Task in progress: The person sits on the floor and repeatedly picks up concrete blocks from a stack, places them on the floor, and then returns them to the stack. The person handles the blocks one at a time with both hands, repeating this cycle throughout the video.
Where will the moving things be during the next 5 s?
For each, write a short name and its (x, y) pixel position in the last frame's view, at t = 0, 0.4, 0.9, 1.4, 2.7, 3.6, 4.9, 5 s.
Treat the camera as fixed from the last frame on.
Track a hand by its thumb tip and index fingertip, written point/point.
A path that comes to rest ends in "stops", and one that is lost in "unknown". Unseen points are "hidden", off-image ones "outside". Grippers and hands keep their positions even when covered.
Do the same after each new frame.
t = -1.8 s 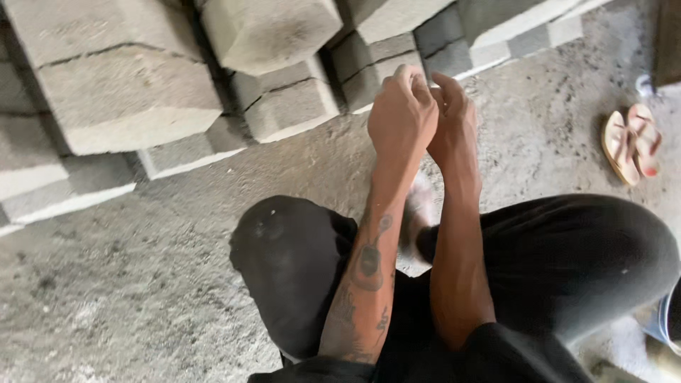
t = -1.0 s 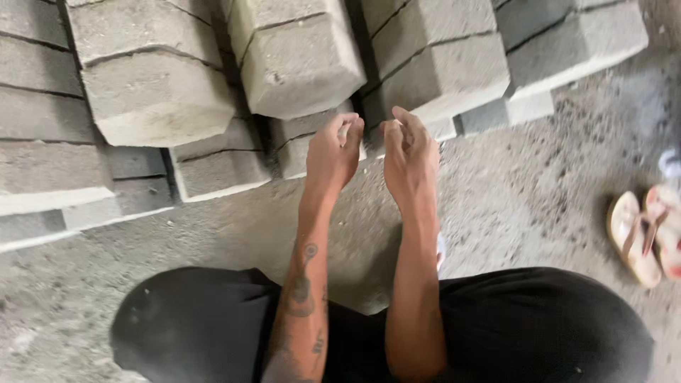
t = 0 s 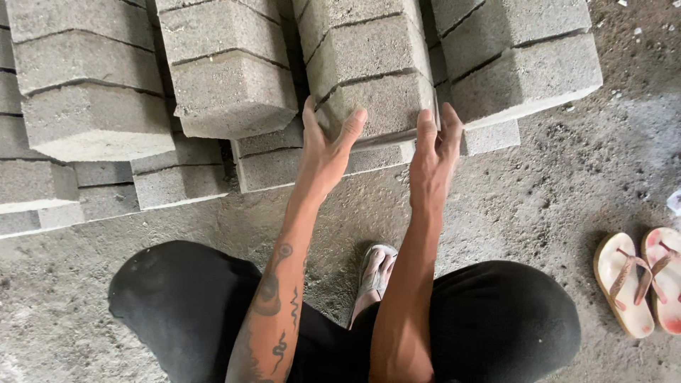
gray hexagonal concrete block: (376, 109) (387, 135) (336, 161) (129, 194) (106, 169) (107, 164) (140, 161) (137, 162)
left hand: (366, 107)/(311, 100) (374, 144)/(307, 108) (302, 183)/(256, 132) (57, 224)/(33, 185) (8, 196)/(35, 193) (22, 180)/(23, 174) (45, 199)/(101, 190) (35, 201)/(91, 188)
right hand: (428, 110)/(446, 103) (423, 132)/(470, 116) (350, 168)/(394, 138) (103, 222)/(178, 170) (129, 171)/(177, 159) (130, 168)/(189, 162) (159, 162)/(186, 150) (157, 162)/(182, 148)

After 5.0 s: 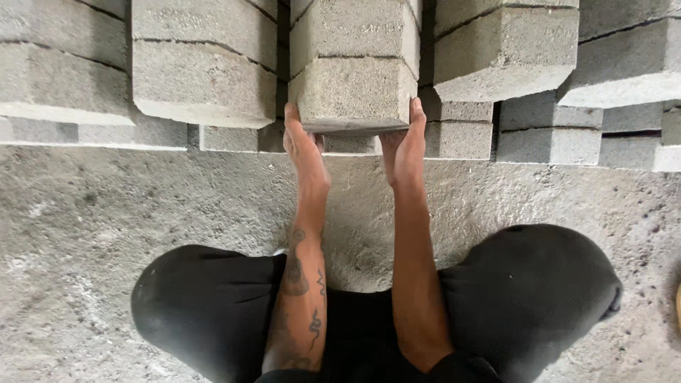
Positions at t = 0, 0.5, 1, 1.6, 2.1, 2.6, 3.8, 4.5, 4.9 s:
gray hexagonal concrete block: (353, 96) (355, 94) (337, 92) stops
left hand: (285, 112)/(293, 112) (290, 102)/(290, 104) (400, 127)/(374, 96) (546, 139)/(523, 147) (594, 197)/(569, 176) (527, 177)/(503, 158) (463, 151)/(451, 144) (466, 153)/(452, 143) (465, 150)/(453, 148)
right hand: (422, 101)/(405, 92) (427, 99)/(407, 90) (453, 138)/(458, 118) (524, 140)/(511, 129) (579, 146)/(585, 136) (559, 127)/(607, 114) (502, 130)/(485, 98) (485, 126)/(487, 96) (503, 130)/(485, 103)

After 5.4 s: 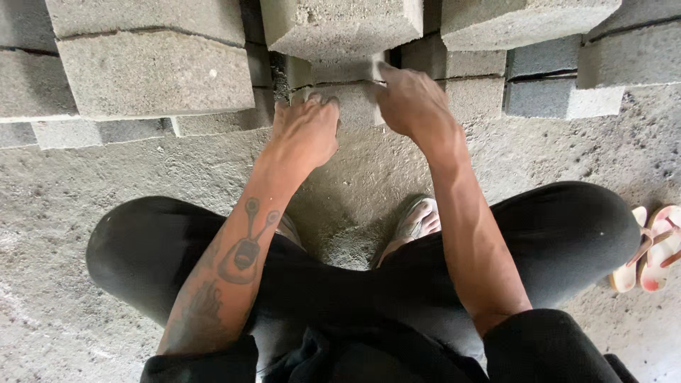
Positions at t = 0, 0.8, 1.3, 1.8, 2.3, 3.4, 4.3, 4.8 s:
gray hexagonal concrete block: (158, 76) (158, 76) (166, 68) (163, 73) (275, 105) (345, 65) stops
left hand: (324, 129)/(328, 119) (298, 65)/(305, 76) (60, 60)/(73, 64) (48, 71)/(27, 62) (213, 119)/(180, 104) (320, 54)/(247, 33) (320, 46)/(264, 23) (317, 27)/(253, 16)
right hand: (370, 86)/(378, 65) (342, 94)/(365, 110) (145, 101)/(222, 66) (116, 96)/(236, 37) (287, 123)/(347, 66) (388, 64)/(443, 29) (379, 46)/(425, 15) (384, 48)/(445, 14)

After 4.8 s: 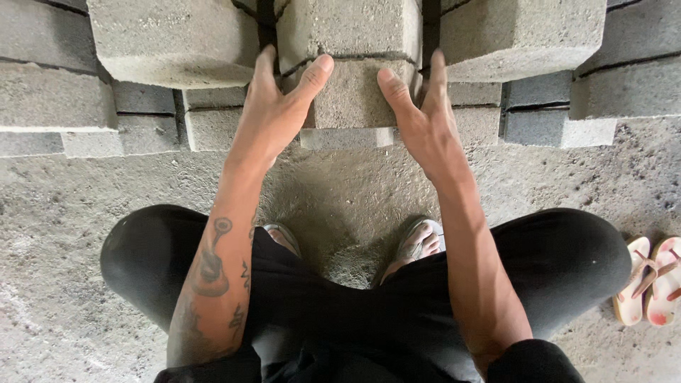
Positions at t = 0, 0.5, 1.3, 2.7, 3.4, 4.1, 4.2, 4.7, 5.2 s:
left hand: (327, 58)/(271, 47) (325, 55)/(282, 44) (293, 41)/(282, 40) (326, 58)/(266, 52) (327, 61)/(275, 48) (323, 64)/(279, 48) (321, 62)/(278, 47) (320, 63)/(276, 44) (322, 66)/(289, 43)
right hand: (385, 77)/(443, 50) (390, 69)/(432, 48) (383, 72)/(428, 49) (379, 79)/(438, 52) (378, 104)/(376, 69) (381, 72)/(431, 45) (380, 71)/(420, 42) (379, 73)/(425, 52) (388, 73)/(414, 50)

